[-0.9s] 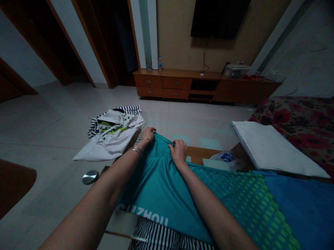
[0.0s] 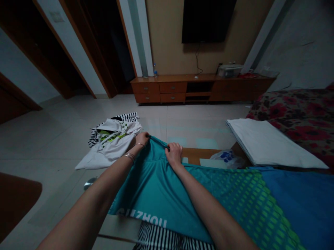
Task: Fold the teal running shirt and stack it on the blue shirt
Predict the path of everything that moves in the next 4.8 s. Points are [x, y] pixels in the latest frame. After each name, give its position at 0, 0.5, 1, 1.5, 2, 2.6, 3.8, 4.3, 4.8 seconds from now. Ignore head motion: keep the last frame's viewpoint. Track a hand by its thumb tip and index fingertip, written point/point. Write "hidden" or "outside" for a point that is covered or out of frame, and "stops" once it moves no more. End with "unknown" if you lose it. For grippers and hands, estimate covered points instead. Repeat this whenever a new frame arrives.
teal running shirt: [184, 197] [186, 197] [185, 197] [185, 197] [184, 197] [189, 195] [189, 192] [185, 192] [188, 199]
left hand: [148, 138]/[150, 137] [153, 139]/[153, 137] [149, 137]/[149, 135] [152, 134]/[151, 135] [140, 146]/[135, 151] [133, 159]/[130, 158] [162, 157]/[162, 145] [145, 174]/[143, 161] [151, 162]/[154, 155]
right hand: [168, 148]/[168, 148] [168, 148]/[171, 146] [168, 148]/[167, 142] [170, 143]/[170, 142] [173, 143]/[169, 144] [189, 164]/[191, 163] [193, 162]/[196, 161] [193, 167]/[196, 165] [193, 168]/[196, 166]

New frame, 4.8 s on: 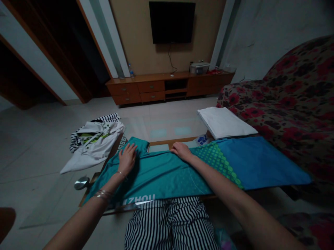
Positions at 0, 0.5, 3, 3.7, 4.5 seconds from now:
teal running shirt: [170, 174] [167, 172] [165, 178] [161, 181] [157, 183]
left hand: [135, 152]/[138, 147] [142, 148]/[140, 143] [86, 204]/[81, 201] [125, 176]/[122, 169] [121, 177]/[118, 169]
right hand: [171, 150]/[174, 149] [198, 156]/[197, 150] [239, 177]/[241, 172] [131, 144]/[135, 140] [120, 142]/[120, 142]

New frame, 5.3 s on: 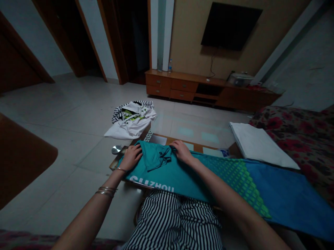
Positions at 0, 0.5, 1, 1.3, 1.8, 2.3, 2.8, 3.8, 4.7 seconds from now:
teal running shirt: [190, 177] [191, 176] [191, 176] [191, 175] [193, 175] [193, 174] [194, 173] [191, 174] [192, 171]
left hand: [142, 154]/[143, 150] [141, 153]/[142, 149] [139, 145]/[143, 143] [137, 144]/[141, 142] [149, 167]/[151, 167] [144, 159]/[149, 159] [155, 151]/[155, 143] [118, 150]/[119, 148] [160, 147]/[159, 140]
right hand: [176, 150]/[169, 146] [183, 159]/[178, 162] [173, 147]/[171, 146] [177, 146]/[173, 145] [172, 157]/[170, 157] [173, 155]/[170, 156] [162, 154]/[162, 147] [196, 165]/[195, 158] [256, 186]/[258, 181]

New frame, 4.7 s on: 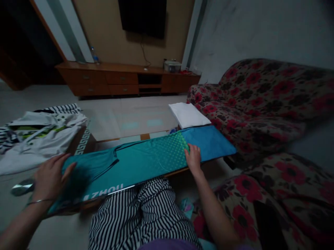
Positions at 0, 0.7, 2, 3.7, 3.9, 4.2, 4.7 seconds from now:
teal running shirt: [138, 162] [143, 158] [148, 155] [87, 181] [88, 180] [93, 179] [94, 178]
right hand: [184, 149]/[186, 145] [191, 154]/[192, 151] [185, 140]/[180, 138] [12, 220]/[10, 223] outside/[3, 235] [52, 221]/[48, 219] [107, 199]/[102, 187]

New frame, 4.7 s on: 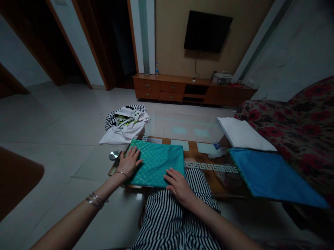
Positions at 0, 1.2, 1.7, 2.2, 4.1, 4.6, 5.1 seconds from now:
teal running shirt: [157, 164] [154, 165] [165, 135] [177, 146] [180, 167] [186, 168] [211, 169]
left hand: [142, 160]/[141, 151] [143, 148]/[146, 145] [151, 122]/[151, 119] [157, 159]/[165, 154] [164, 149]/[162, 144] [164, 146]/[162, 144] [185, 145]/[177, 142]
right hand: [166, 186]/[163, 175] [171, 150]/[172, 145] [186, 127]/[185, 124] [207, 163]/[199, 159] [200, 150]/[202, 147] [215, 156]/[215, 152] [252, 163]/[250, 160]

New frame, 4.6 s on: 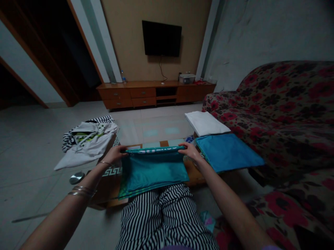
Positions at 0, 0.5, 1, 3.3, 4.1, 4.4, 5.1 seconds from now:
teal running shirt: [154, 169] [168, 164] [224, 154] [161, 157] [160, 156] [157, 152] [155, 153]
left hand: [128, 154]/[128, 154] [138, 149]/[134, 148] [196, 137]/[189, 134] [141, 141]/[137, 141] [139, 166]/[149, 164] [141, 165]/[147, 160] [144, 143]/[148, 142]
right hand: [179, 151]/[179, 147] [200, 149]/[199, 147] [271, 135]/[268, 130] [168, 130]/[168, 129] [170, 182]/[163, 183] [163, 142]/[162, 142] [157, 150]/[155, 150]

